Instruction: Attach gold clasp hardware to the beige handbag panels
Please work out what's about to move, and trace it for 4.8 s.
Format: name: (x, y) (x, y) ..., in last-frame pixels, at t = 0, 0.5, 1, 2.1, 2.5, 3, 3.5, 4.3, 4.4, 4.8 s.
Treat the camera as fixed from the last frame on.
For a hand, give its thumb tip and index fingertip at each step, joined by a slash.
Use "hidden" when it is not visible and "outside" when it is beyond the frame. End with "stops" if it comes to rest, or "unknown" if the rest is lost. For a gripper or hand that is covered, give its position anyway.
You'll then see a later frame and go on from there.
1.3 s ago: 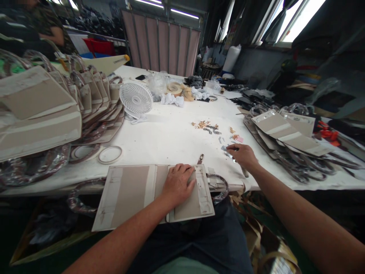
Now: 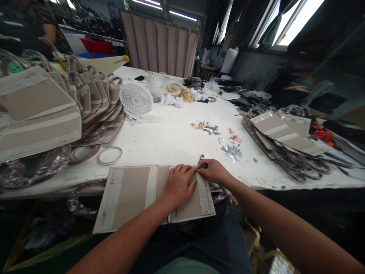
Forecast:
beige handbag panel with brown outer side and handles: (157, 196) (157, 196) (157, 194) (158, 194) (158, 194) (155, 196) (158, 181) (157, 193) stops
dark slotted metal clasp plate: hidden hidden hidden hidden hidden hidden (215, 129) (209, 143) (207, 166) (201, 183)
left hand: (195, 181)/(197, 169) (195, 180)/(198, 170) (197, 170)/(196, 170) (200, 180)/(198, 172) (200, 181)/(198, 172) (197, 180)/(196, 171) (192, 179)/(195, 171) (198, 181)/(196, 171) (199, 182)/(196, 172) (201, 180)/(197, 173)
right hand: (200, 171)/(198, 172) (203, 170)/(199, 170) (203, 170)/(200, 171) (207, 184)/(204, 176) (207, 187)/(203, 176) (209, 176)/(205, 173) (215, 132)/(214, 130) (211, 143)/(210, 143) (209, 162)/(207, 163) (204, 185)/(201, 186)

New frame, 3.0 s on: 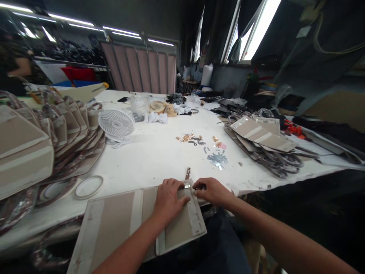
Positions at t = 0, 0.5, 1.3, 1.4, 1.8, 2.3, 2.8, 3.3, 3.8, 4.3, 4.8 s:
beige handbag panel with brown outer side and handles: (143, 225) (145, 207) (144, 221) (145, 222) (144, 222) (145, 222) stops
dark slotted metal clasp plate: hidden (200, 140) (194, 156) (194, 181) (190, 199) (190, 199) (191, 199) (193, 204) stops
right hand: (197, 191)/(193, 187) (201, 143)/(199, 141) (195, 156)/(195, 156) (194, 176)/(194, 177) (193, 201)/(191, 202) (194, 201)/(191, 203) (193, 201)/(192, 202) (197, 204)/(196, 206) (197, 207)/(197, 209) stops

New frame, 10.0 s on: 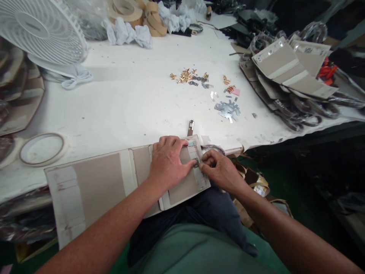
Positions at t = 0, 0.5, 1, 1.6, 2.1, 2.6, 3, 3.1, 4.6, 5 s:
beige handbag panel with brown outer side and handles: (136, 186) (137, 186) (136, 187) (136, 192) (138, 190) (138, 187) (138, 185) (138, 185) (143, 191) (143, 191)
gray-handled hand tool: hidden (226, 186) (226, 185) (221, 156) (207, 142) (206, 138) (203, 135) (203, 135) (188, 143) (185, 144)
left hand: (193, 161)/(188, 146) (193, 160)/(188, 145) (193, 161)/(188, 145) (186, 166)/(189, 148) (188, 166)/(188, 147) (189, 146)/(188, 146) (189, 147)/(188, 145) (189, 147)/(188, 145) (185, 144)/(176, 148) unknown
right hand: (203, 167)/(203, 163) (201, 162)/(203, 162) (200, 162)/(203, 162) (234, 126)/(231, 140) (229, 103)/(225, 126) (221, 106)/(219, 127) (223, 100)/(222, 120) (224, 100)/(223, 120) (192, 108)/(200, 138) (179, 126)/(192, 148)

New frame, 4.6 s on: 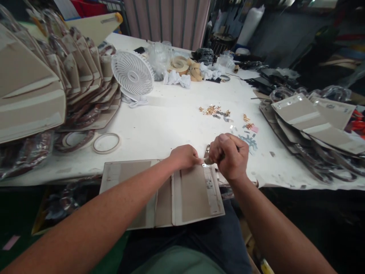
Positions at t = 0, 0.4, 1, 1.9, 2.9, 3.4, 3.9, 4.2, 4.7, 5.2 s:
beige handbag panel with brown outer side and handles: (162, 194) (162, 193) (162, 192) (164, 192) (165, 186) (163, 188) (164, 187) stops
gray-handled hand tool: (211, 160) (208, 161) (216, 161) (232, 185) (228, 178) (218, 183) (200, 172) (203, 171) (187, 172) (222, 183)
right hand: (218, 137)/(220, 158) (207, 147)/(212, 165) (227, 143)/(228, 162) (239, 157)/(241, 173) (250, 156)/(248, 168) (209, 155)/(216, 174) (185, 170)/(201, 179) (186, 169)/(202, 178) (177, 173)/(191, 180) (235, 164)/(237, 184)

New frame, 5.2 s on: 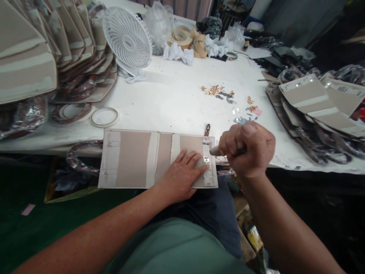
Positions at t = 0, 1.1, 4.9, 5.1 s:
beige handbag panel with brown outer side and handles: (159, 159) (161, 200) (191, 222) (192, 213)
left hand: (196, 188)/(208, 168) (184, 175)/(185, 149) (226, 260)/(202, 240) (209, 243)/(207, 229)
right hand: (232, 131)/(232, 151) (248, 185)/(239, 177) unknown

